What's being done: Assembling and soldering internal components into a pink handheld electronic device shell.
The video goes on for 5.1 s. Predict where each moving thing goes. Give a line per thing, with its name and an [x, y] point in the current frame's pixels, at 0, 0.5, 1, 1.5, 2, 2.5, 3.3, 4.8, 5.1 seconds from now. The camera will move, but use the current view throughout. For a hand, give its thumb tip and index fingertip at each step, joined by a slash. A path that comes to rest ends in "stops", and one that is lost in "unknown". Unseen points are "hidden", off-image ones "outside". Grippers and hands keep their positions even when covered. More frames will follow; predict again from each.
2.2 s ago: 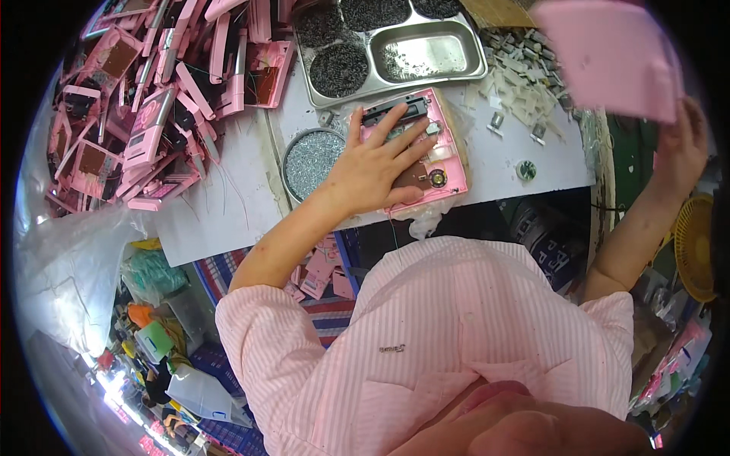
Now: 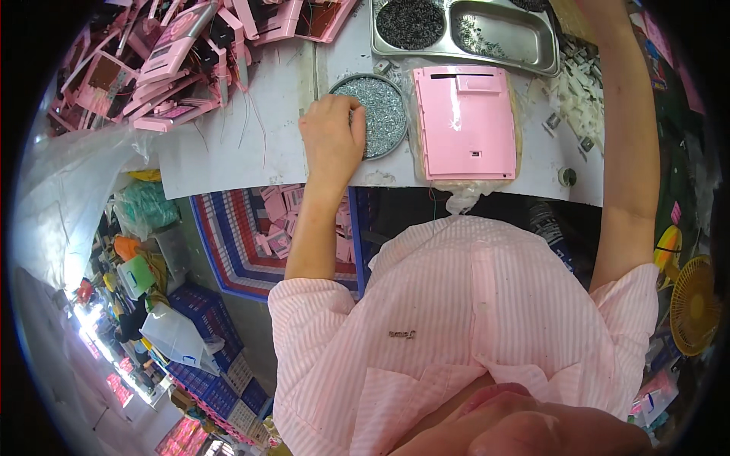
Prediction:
grey electric screwdriver: hidden [633, 112] [650, 210] [625, 197] [618, 184] [639, 194] [637, 124] [531, 33] [475, 23]
left hand: [364, 110]/[360, 114] [444, 159]/[443, 154] [488, 185]/[487, 176] [497, 160]/[495, 154] [502, 172]/[503, 162] [501, 174]/[506, 166] [458, 137]/[447, 136] [397, 111]/[393, 109] [419, 126]/[411, 121]

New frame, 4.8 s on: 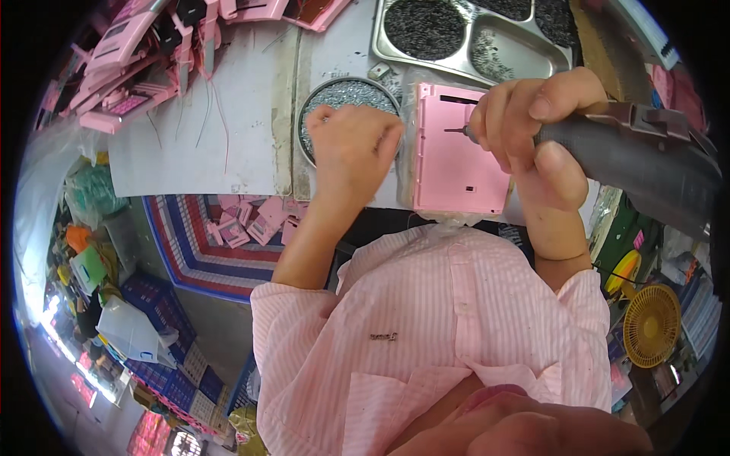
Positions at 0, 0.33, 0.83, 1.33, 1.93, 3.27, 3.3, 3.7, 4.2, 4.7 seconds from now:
pink plastic back cover: [460, 150] [460, 150] [460, 150] [460, 150] [460, 150] [460, 150] [460, 150] [460, 150] [460, 150] [479, 137]
grey electric screwdriver: [622, 160] [597, 142] [527, 80] [610, 145] [570, 63] [526, 123] [527, 128] [580, 190] [557, 259] [516, 237]
left hand: [392, 126]/[388, 124] [416, 148]/[409, 144] [370, 121]/[365, 120] [432, 143]/[418, 142] [389, 112]/[383, 114] [364, 120]/[356, 122] [365, 119]/[356, 122] [426, 162]/[423, 158] [384, 178]/[391, 161] [453, 116]/[459, 97]
right hand: [560, 161]/[547, 103] [522, 162]/[499, 97] [435, 102]/[429, 68] [540, 163]/[515, 102] [472, 60]/[466, 33] [405, 141]/[427, 123] [405, 141]/[426, 124] [479, 205]/[468, 144] [459, 257]/[468, 225] [433, 211]/[444, 196]

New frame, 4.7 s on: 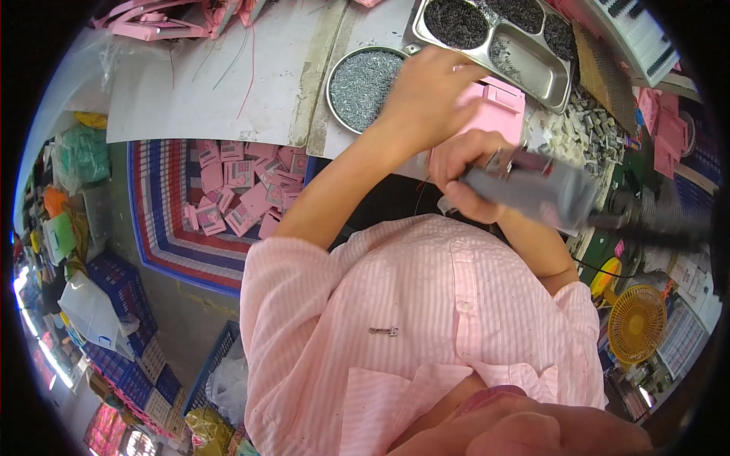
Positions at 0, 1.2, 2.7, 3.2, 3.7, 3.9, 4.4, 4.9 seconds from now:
grey electric screwdriver: [530, 188] [624, 119] [568, 66] stops
pink device shell with circuit board: hidden hidden [506, 132] [492, 135] [478, 129] [477, 128] [473, 129] [483, 130]
left hand: [466, 98]/[474, 82] outside [455, 190]/[465, 183] [427, 184]/[438, 180] [451, 185]/[458, 175] [446, 186]/[462, 172] [470, 216]/[487, 205] [416, 173]/[411, 174]
right hand: [454, 162]/[464, 150] [600, 150]/[610, 86] [546, 165]/[532, 141] [517, 141]/[526, 113] [507, 136]/[515, 115] [518, 142]/[530, 120] [518, 209]/[548, 170] [460, 198]/[463, 172]

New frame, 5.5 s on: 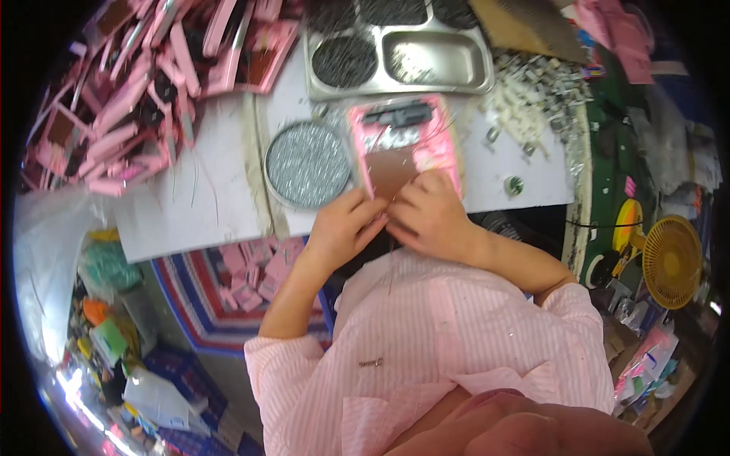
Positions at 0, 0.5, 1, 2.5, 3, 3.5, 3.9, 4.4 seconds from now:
white plastic slider: hidden hidden hidden [493, 102] [514, 159] [456, 189] [514, 172] [447, 160]
small metal spring: hidden hidden hidden hidden hidden [440, 185] [491, 167] [427, 162]
left hand: [382, 222]/[382, 208] [383, 222]/[385, 211] [384, 222]/[392, 208] [422, 89]/[418, 80] [453, 118]/[455, 112] [430, 183]/[442, 186] [438, 172]/[434, 162] [410, 195]/[413, 187]
right hand: [395, 222]/[401, 210] outside [550, 24]/[548, 13] [502, 111]/[503, 104] [509, 165]/[514, 144] [475, 200]/[469, 185] [517, 184]/[507, 160] [464, 169]/[458, 151]

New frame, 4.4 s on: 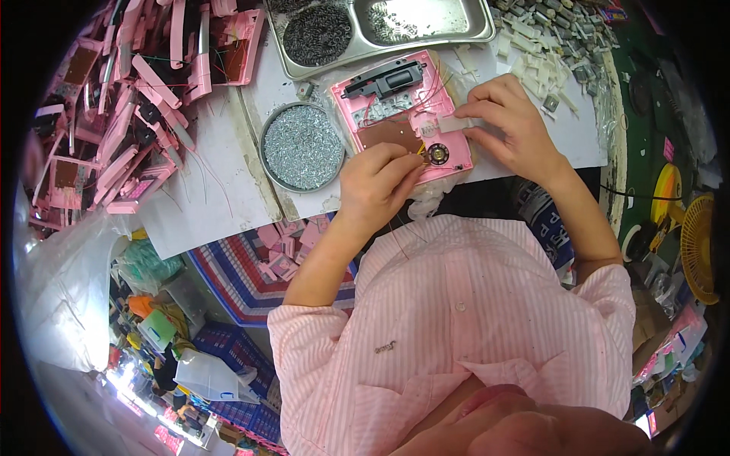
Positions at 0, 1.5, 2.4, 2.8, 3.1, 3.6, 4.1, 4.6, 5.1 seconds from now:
white plastic slider: [455, 123] [435, 125] stops
silver-grey plastic button: hidden hidden [552, 116] [575, 123] [562, 132] [528, 148] [483, 166] [476, 173] [469, 180]
left hand: [416, 166]/[416, 158] [423, 159]/[422, 150] [539, 44]/[544, 36] outside outside [461, 161]/[469, 149] [463, 184]/[457, 153] [455, 181]/[453, 163] [450, 182]/[453, 176]
right hand: [475, 133]/[465, 113] [568, 39]/[556, 21] [554, 128]/[541, 96] [573, 140]/[566, 103] [558, 149]/[557, 118] [540, 160]/[529, 132] [484, 187]/[470, 144] [476, 186]/[470, 152] [475, 194]/[476, 175]

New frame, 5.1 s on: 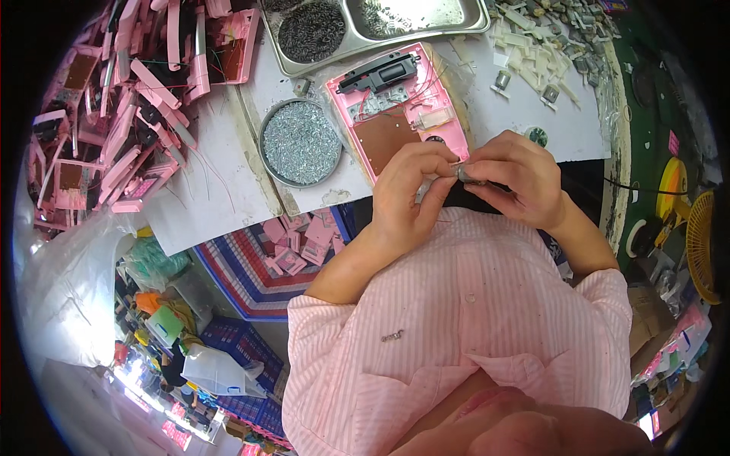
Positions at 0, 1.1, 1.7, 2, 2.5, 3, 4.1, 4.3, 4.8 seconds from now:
silver-grey plastic button: [465, 172] [427, 90] [406, 93] [416, 92] [422, 90] stops
left hand: [446, 175]/[449, 169] [374, 108]/[374, 107] [390, 104]/[384, 92] [404, 119]/[400, 107] [404, 122]/[398, 94] [423, 106]/[423, 90] [385, 98]/[387, 93] [403, 103]/[400, 97] [415, 98]/[412, 91]
right hand: [472, 187]/[471, 167] [436, 92]/[431, 74] [410, 102]/[408, 92] [424, 102]/[420, 91] [433, 120]/[423, 110] [443, 107]/[434, 87] [434, 95]/[425, 80] [510, 78]/[502, 58] [682, 122]/[691, 129]

